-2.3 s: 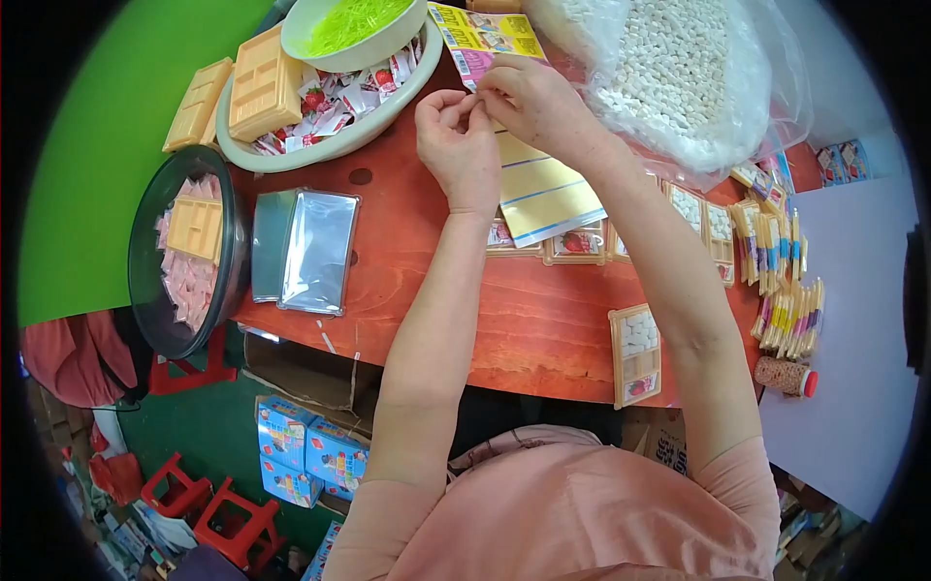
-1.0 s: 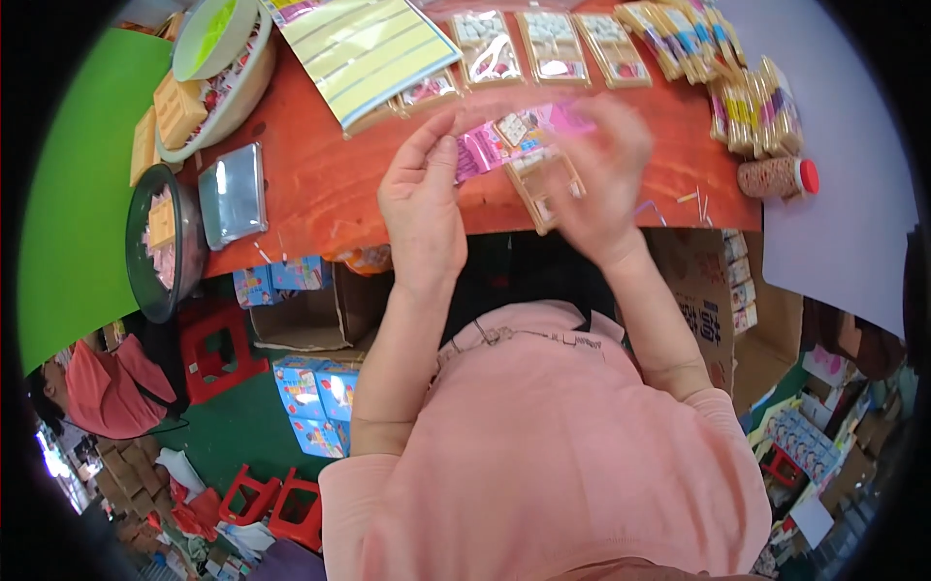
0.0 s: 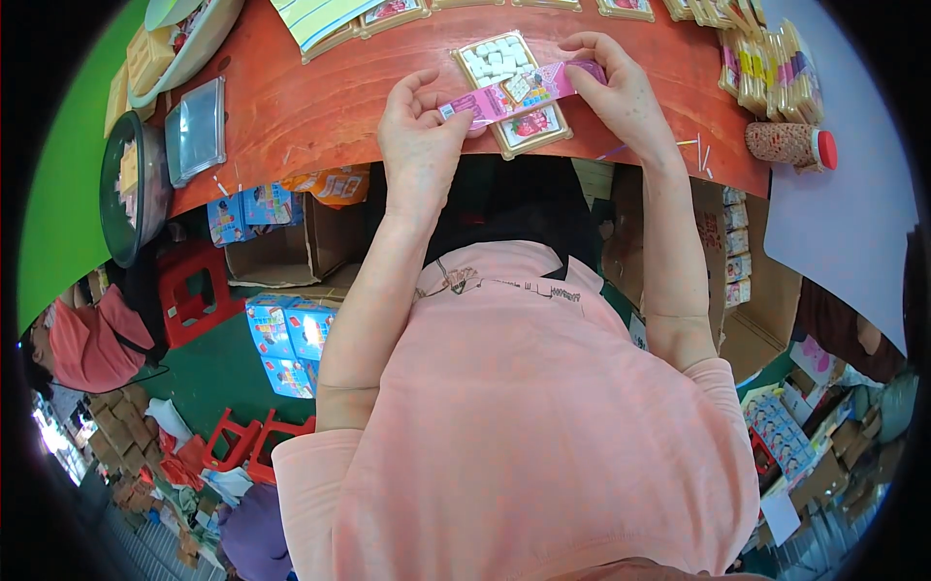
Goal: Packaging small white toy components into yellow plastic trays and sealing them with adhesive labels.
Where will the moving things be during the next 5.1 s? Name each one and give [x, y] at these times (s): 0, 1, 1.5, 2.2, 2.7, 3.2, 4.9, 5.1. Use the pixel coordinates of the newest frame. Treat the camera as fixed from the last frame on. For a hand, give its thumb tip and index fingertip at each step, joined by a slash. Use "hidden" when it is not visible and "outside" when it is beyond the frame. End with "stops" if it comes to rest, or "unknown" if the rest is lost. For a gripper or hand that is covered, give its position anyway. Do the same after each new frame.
yellow label backing sheet: [323, 12] [323, 12] [323, 12] [323, 12] [323, 12] [323, 12] outside outside
pink adhesive label: [519, 92] [480, 153] [500, 172] [470, 186] [499, 204] [511, 153] hidden hidden
yellow tray of white pieces: [512, 94] [478, 151] [488, 150] [468, 171] [497, 231] [480, 140] hidden hidden
yellow tray of white pieces: [390, 13] [390, 13] [390, 13] [390, 13] [390, 13] [390, 13] [390, 13] outside
left hand: [470, 110]/[439, 76] [463, 180]/[461, 170] [480, 190]/[479, 178] [444, 180]/[414, 163] [483, 234]/[475, 199] [498, 162]/[490, 139] outside outside
right hand: [571, 69]/[565, 47] [518, 150]/[485, 123] [530, 157]/[515, 146] [512, 198]/[499, 170] [515, 228]/[508, 198] [503, 191]/[525, 108] outside outside

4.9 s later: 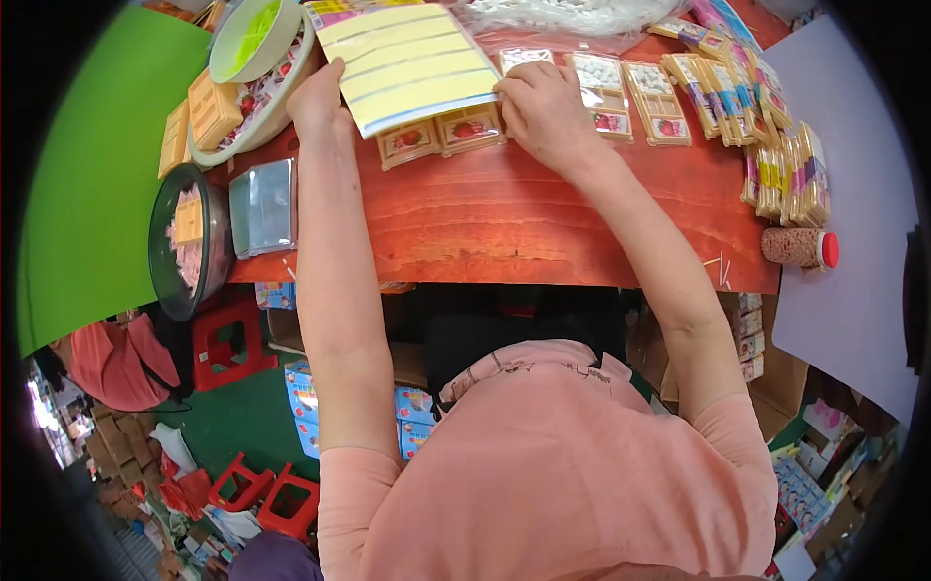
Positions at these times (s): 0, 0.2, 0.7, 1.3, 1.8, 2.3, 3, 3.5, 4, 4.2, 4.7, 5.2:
yellow label backing sheet: [404, 55] [402, 32] [397, 38] [366, 136] [395, 254] [401, 306] [383, 324] [387, 320] [393, 321] [393, 316] [390, 299] [354, 178]
yellow tray of white pieces: [407, 139] [407, 139] [414, 151] [524, 225] [529, 235] stops
yellow tray of white pieces: [468, 126] [459, 105] [497, 124] [595, 178] [594, 170] [601, 167] stops
pink adhesive label: [364, 12] [353, 12] [323, 13] [325, 77] [366, 213] [357, 269] [325, 298] [335, 290] [336, 290] [336, 282] [342, 262] [603, 67]
yellow adhesive label: [346, 4] [342, 11] [331, 29] [316, 57] [365, 182] [354, 234] [311, 272] [318, 263] [322, 261] [320, 253] [329, 229] [334, 108]
left hand: [339, 57]/[335, 57] [324, 40]/[331, 37] [325, 50]/[335, 42] [315, 146]/[310, 138] [346, 248]/[341, 239] [348, 270]/[358, 260] [351, 289]/[349, 282] [348, 282]/[348, 276] [350, 279]/[352, 273] [349, 276]/[351, 272] [345, 269]/[345, 261] [293, 149]/[289, 146]
right hand: [506, 97]/[504, 89] [468, 116]/[465, 107] [393, 131]/[417, 96] [512, 201]/[503, 159] [524, 174]/[516, 141] [409, 269]/[388, 253] [353, 286]/[344, 277] [351, 269]/[348, 260] [350, 274]/[342, 266] [355, 262]/[348, 251] [351, 242]/[348, 231] [687, 80]/[664, 65]

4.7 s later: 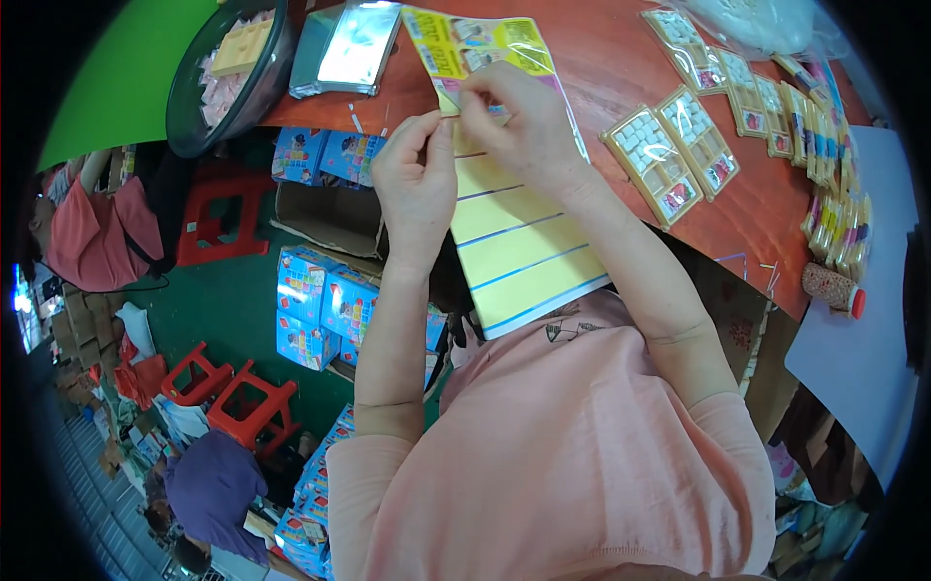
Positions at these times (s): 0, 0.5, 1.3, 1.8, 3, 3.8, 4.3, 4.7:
yellow label backing sheet: [506, 171] [460, 55] [496, 86] stops
yellow tray of white pieces: [653, 166] [653, 166] [661, 175] [657, 184] [657, 184] [661, 220] [657, 215] [660, 234]
pink adhesive label: [502, 96] [759, 66] [823, 188] [748, 197] [649, 187] [649, 228] [645, 226] [648, 251]
yellow adhesive label: [484, 61] outside outside stops
left hand: [448, 126]/[448, 120] [407, 1]/outside [677, 233]/[694, 206] [705, 250]/[728, 211] [612, 187]/[610, 196] [629, 239]/[611, 218] [620, 233]/[598, 213] [631, 261]/[614, 235]
right hand: [468, 101]/[469, 88] [827, 116]/[814, 96] [856, 259]/[855, 247] [737, 247]/[752, 243] [693, 193]/[688, 179] [690, 220]/[684, 195] [691, 249]/[679, 233] [680, 247]/[655, 216]

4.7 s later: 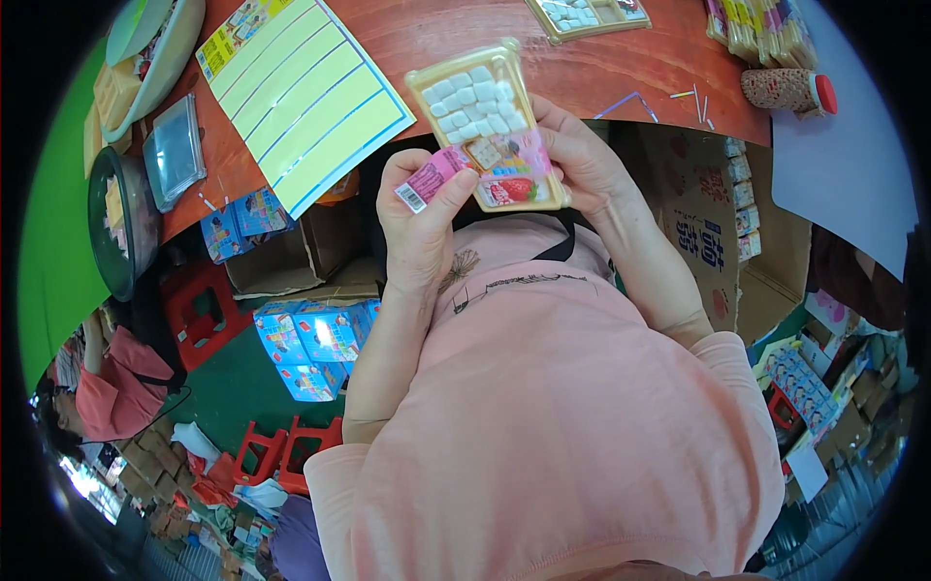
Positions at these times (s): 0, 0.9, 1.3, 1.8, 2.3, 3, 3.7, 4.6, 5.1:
yellow label backing sheet: [304, 99] [304, 99] [304, 99] [304, 99] [304, 99] [304, 99] [304, 99] [341, 106] [389, 130]
yellow tray of white pieces: [487, 128] [519, 153] [494, 198] [502, 183] [513, 213] [547, 52] hidden hidden hidden
yellow tray of white pieces: [589, 15] [589, 15] [589, 15] [589, 15] [589, 15] [589, 15] [557, 18] [528, 43] [528, 43]
pink adhesive label: [489, 154] [422, 153] [492, 165] [496, 150] [492, 177] [577, 89] hidden hidden hidden
yellow adhesive label: [244, 28] [244, 28] [244, 28] [244, 28] [244, 28] [244, 28] [244, 28] [277, 55] [321, 87]
left hand: [469, 176]/[436, 161] [444, 154]/[400, 142] [380, 159]/[380, 140] [470, 190]/[437, 152] [483, 212]/[483, 175] [555, 63]/[561, 69] [570, 57]/[541, 14] [376, 210]/[342, 205] [284, 169]/[293, 164]
right hand: [523, 127]/[487, 111] [515, 159]/[501, 132] [502, 200]/[496, 172] [504, 192]/[504, 150] [516, 209]/[509, 177] [557, 107]/[572, 36] outside [364, 95]/[343, 76] [339, 131]/[323, 109]

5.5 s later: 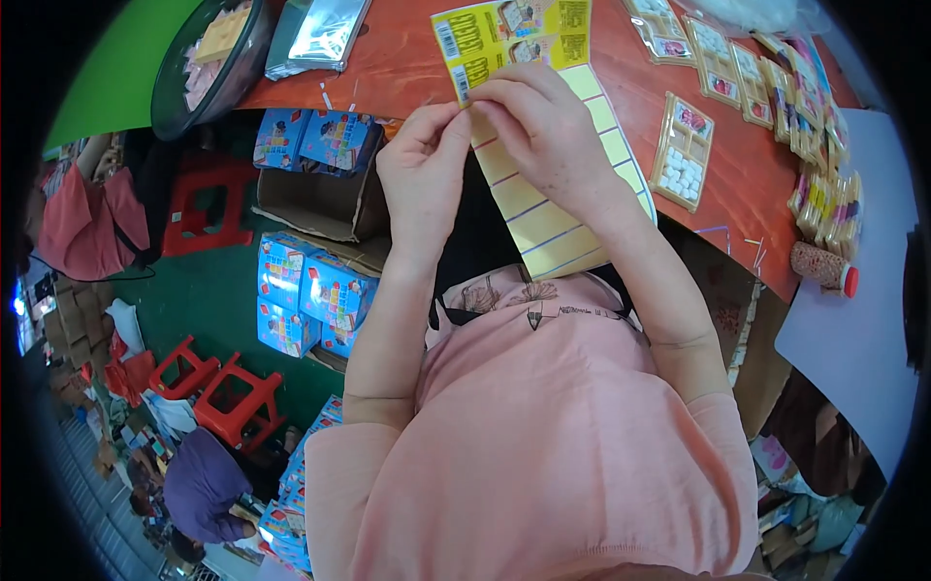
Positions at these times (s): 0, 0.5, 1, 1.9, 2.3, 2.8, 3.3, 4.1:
yellow label backing sheet: [541, 138] [556, 143] [547, 148] [474, 45] stops
yellow adhesive label: [524, 57] [554, 62] [547, 74] [731, 94] [607, 99] [648, 133] [653, 138] [650, 130]
left hand: [462, 115]/[466, 107] [498, 124]/[493, 118] [487, 123]/[485, 119] [537, 8]/outside [597, 77]/[623, 92] [641, 127]/[634, 118] [652, 133]/[628, 97] [641, 125]/[638, 96]
right hand: [487, 109]/[483, 90] [513, 114]/[510, 101] [501, 117]/[503, 104] [760, 153]/[781, 144] [688, 162]/[717, 139] [736, 166]/[755, 147] [727, 174]/[729, 164] [707, 169]/[704, 145]

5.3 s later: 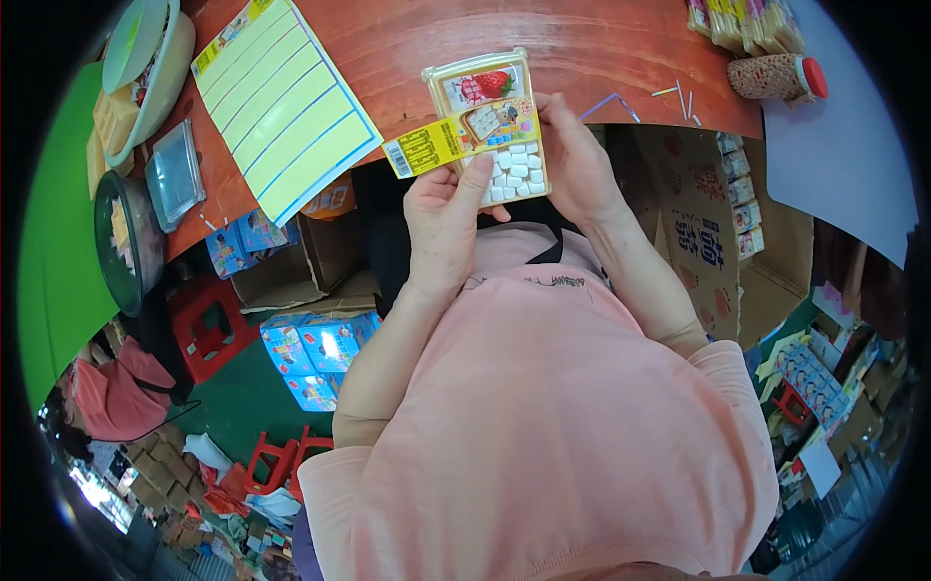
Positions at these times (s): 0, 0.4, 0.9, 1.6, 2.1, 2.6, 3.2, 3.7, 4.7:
yellow label backing sheet: [284, 106] [284, 106] [284, 106] [284, 106] [284, 106] [263, 104] [393, 126] [413, 147] [434, 146]
yellow tray of white pieces: [489, 129] [493, 128] [480, 195] [485, 178] [470, 101] outside hidden hidden hidden
yellow adhesive label: [487, 123] [490, 131] [503, 177] [495, 193] [486, 113] hidden hidden hidden hidden
left hand: [482, 155]/[493, 153] [486, 158]/[480, 148] [464, 191]/[434, 150] [500, 206]/[499, 174] [476, 87]/[480, 75] [363, 112]/[348, 96] [370, 172]/[345, 166] [292, 136]/[298, 125] [318, 151]/[323, 147]
right hand: [540, 106]/[510, 95] [525, 121]/[491, 113] [498, 201]/[513, 173] [512, 203]/[506, 144] [477, 157]/[487, 55] unknown

